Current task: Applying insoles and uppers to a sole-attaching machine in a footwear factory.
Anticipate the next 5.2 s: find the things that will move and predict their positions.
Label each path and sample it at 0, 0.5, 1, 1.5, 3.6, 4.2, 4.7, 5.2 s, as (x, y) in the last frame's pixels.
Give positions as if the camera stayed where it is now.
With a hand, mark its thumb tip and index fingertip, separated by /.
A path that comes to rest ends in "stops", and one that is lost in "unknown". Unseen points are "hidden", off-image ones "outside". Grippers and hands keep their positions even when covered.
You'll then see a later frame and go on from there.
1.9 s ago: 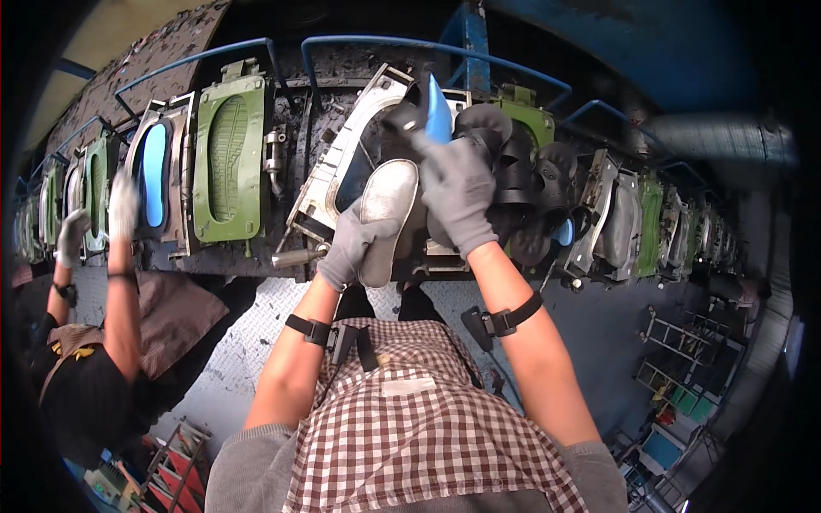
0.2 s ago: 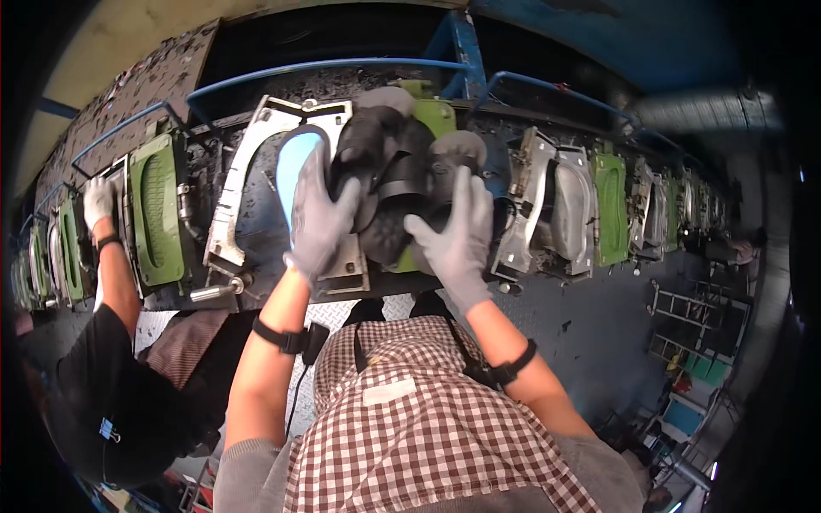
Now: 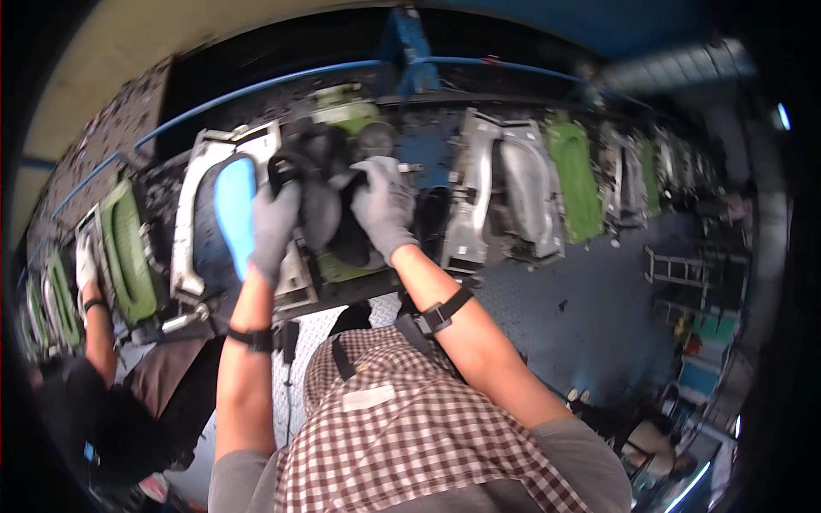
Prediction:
black sandal upper with blue insole: (305, 180) (431, 196) (425, 220) (403, 274) (524, 158) (552, 161) (656, 169) (635, 172)
black sandal upper with blue insole: (369, 167) (584, 176) (588, 181) (585, 191) (585, 191) (583, 155) (659, 159) (653, 176)
hinged silver mold frame: (471, 190) (471, 190) (471, 190) (445, 182) (476, 203) stops
left hand: (294, 184)/(294, 181) (419, 215)/(414, 201) (410, 242)/(408, 229) (409, 283)/(400, 271) (513, 185)/(497, 176) (555, 195)/(552, 190) (646, 183)/(644, 178) (627, 187)/(618, 177)
right hand: (363, 185)/(359, 167) (585, 195)/(584, 178) (578, 197)/(593, 173) (419, 237)/(411, 212) (555, 221)/(543, 219) (566, 178)/(564, 168) (653, 174)/(650, 166) (645, 189)/(643, 174)

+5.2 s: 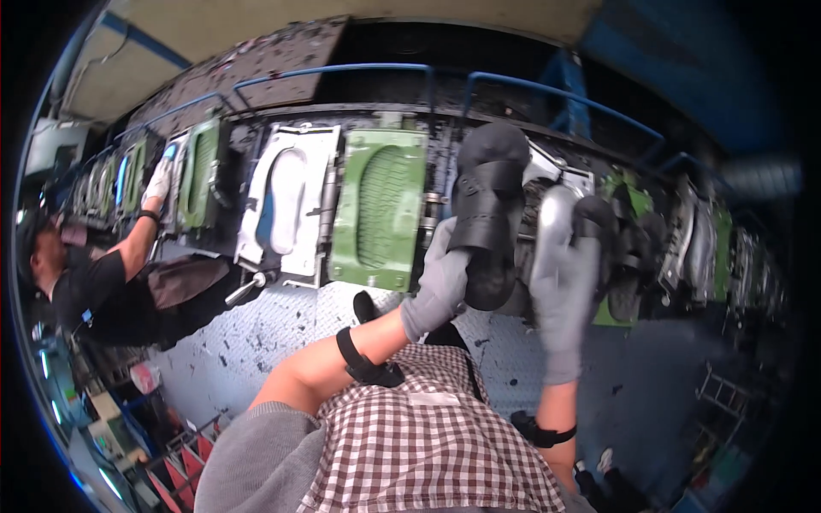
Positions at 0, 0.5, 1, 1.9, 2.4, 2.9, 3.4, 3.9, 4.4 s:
black sandal upper with blue insole: (488, 212) (312, 177) (288, 148) (265, 223) (279, 195) (304, 184) stops
black sandal upper with blue insole: hidden (555, 240) (555, 240) (555, 240) (577, 246) (592, 251) (625, 187) (530, 240) (532, 254)
silver metal shoe last: (554, 224) (554, 224) (554, 224) (554, 224) (554, 224) (554, 224) (543, 250) hidden hidden
hinged silver mold frame: (257, 199) (239, 192) (246, 185) (246, 185) (246, 185) (246, 185) hidden hidden hidden
left hand: (475, 239)/(475, 220) (266, 260)/(260, 239) (297, 182)/(311, 190) (270, 204)/(281, 188) (289, 173)/(281, 151) (455, 255)/(460, 211) (547, 247)/(545, 237) (520, 315)/(516, 299) (532, 241)/(532, 234)
right hand: (548, 260)/(559, 233) (361, 228)/(379, 202) (330, 175)/(348, 157) (295, 233)/(318, 216) (310, 199)/(318, 167) (584, 300)/(618, 307) (608, 227)/(623, 212) (511, 300)/(509, 285) (539, 269)/(550, 255)

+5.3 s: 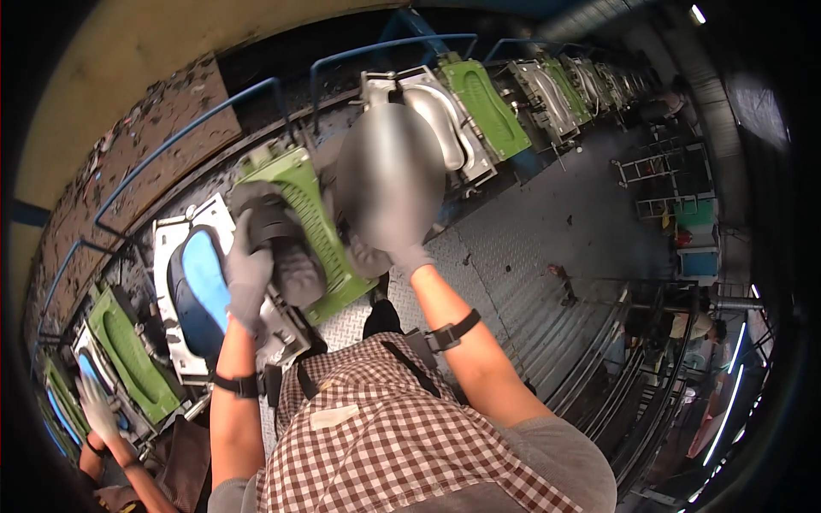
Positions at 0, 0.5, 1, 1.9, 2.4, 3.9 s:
black sandal upper with blue insole: (366, 212) (519, 104) (498, 100) (470, 101) (429, 125) (482, 103)
black sandal upper with blue insole: (278, 244) (480, 111) (572, 100) (573, 97) (573, 97) (572, 103)
silver metal shoe last: (439, 124) (439, 124) (439, 124) (412, 143) hidden hidden
left hand: (268, 244)/(249, 211) (475, 136)/(458, 92) (497, 141)/(501, 112) (398, 129)/(402, 130) (414, 175)/(412, 168) (555, 129)/(552, 116)
right hand: (374, 203)/(375, 180) (511, 147)/(512, 117) (578, 115)/(576, 110) (484, 127)/(475, 109) (428, 177)/(422, 170) (566, 124)/(574, 130)

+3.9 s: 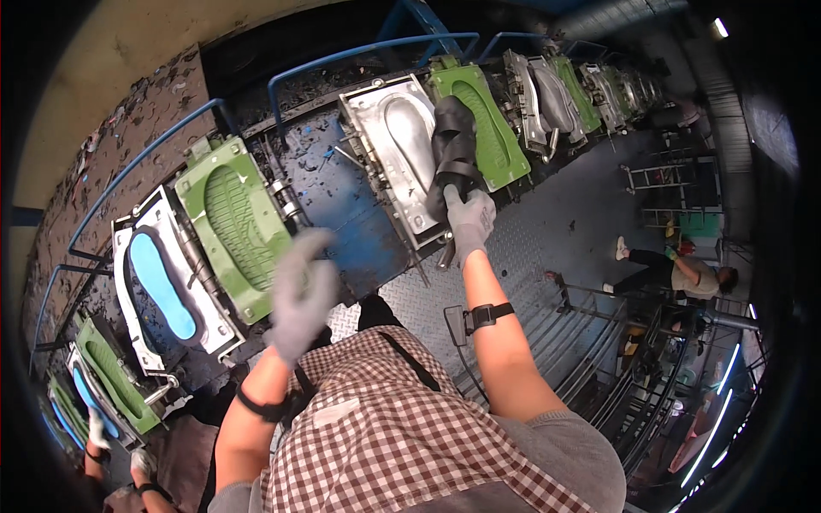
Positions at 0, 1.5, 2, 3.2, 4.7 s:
black sandal upper with blue insole: (453, 156) (472, 112) (391, 137) (401, 146) hidden
silver metal shoe last: (410, 141) (408, 150) (419, 221) hidden hidden
left hand: (325, 267)/(325, 238) (407, 142)/(384, 137) (405, 217)/(385, 201) (386, 142)/(364, 137) (566, 379)/(564, 377)
right hand: (448, 191)/(473, 194) (492, 129)/(480, 115) (391, 192)/(378, 185) (415, 146)/(404, 123) (429, 432)/(428, 428)

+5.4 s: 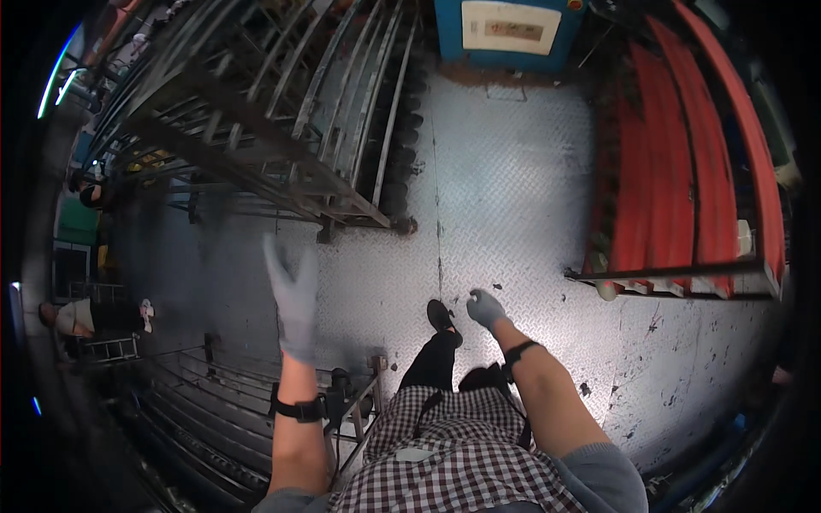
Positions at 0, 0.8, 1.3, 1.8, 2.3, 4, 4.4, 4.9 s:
black sandal upper with blue insole: hidden (370, 198) (439, 223) (410, 406) outside outside outside outside
left hand: (303, 257)/(269, 242) (288, 141)/(237, 130) (274, 172)/(258, 158) (449, 414)/(419, 426) outside outside outside outside
right hand: (468, 302)/(472, 293) (366, 220)/(369, 213) (446, 228)/(453, 232) (435, 387)/(437, 385) outside outside outside outside

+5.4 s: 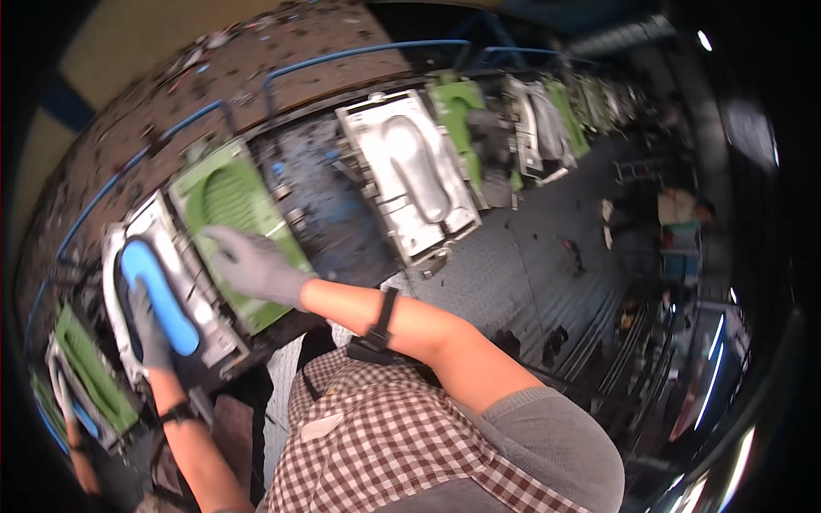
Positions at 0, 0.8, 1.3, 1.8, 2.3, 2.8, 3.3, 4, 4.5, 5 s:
black sandal upper with blue insole: (159, 295) (253, 236) (253, 236) (253, 236) (253, 236) (253, 236) hidden hidden hidden hidden
black sandal upper with blue insole: (490, 154) (519, 158) (491, 136) (422, 167) (424, 214) (419, 168) (398, 162) stops
black sandal upper: hidden hidden hidden hidden hidden hidden hidden (561, 301) (563, 336) (606, 230)
black sandal upper: hidden hidden hidden hidden hidden hidden hidden (569, 302) (568, 328) (615, 234)
silver metal shoe last: (416, 168) (416, 168) (430, 173) (439, 234) hidden hidden hidden hidden hidden hidden
hinged silver mold frame: (378, 180) (351, 189) (363, 180) (363, 180) (363, 180) (363, 180) hidden hidden hidden hidden
left hand: (153, 280)/(152, 269) (389, 296)/(388, 294) (430, 172)/(417, 168) (447, 256)/(426, 239) (421, 207)/(395, 195) (420, 146)/(390, 128) (422, 255)/(409, 242) (571, 267)/(568, 259) (577, 272)/(578, 269) (597, 251)/(593, 229)
right hand: (238, 244)/(235, 220) (528, 191)/(531, 181) (506, 153)/(505, 142) (423, 225)/(413, 215) (436, 211)/(430, 186) (438, 162)/(432, 136) (556, 207)/(554, 197) (557, 287)/(551, 288) (547, 319)/(545, 324) (597, 250)/(599, 244)

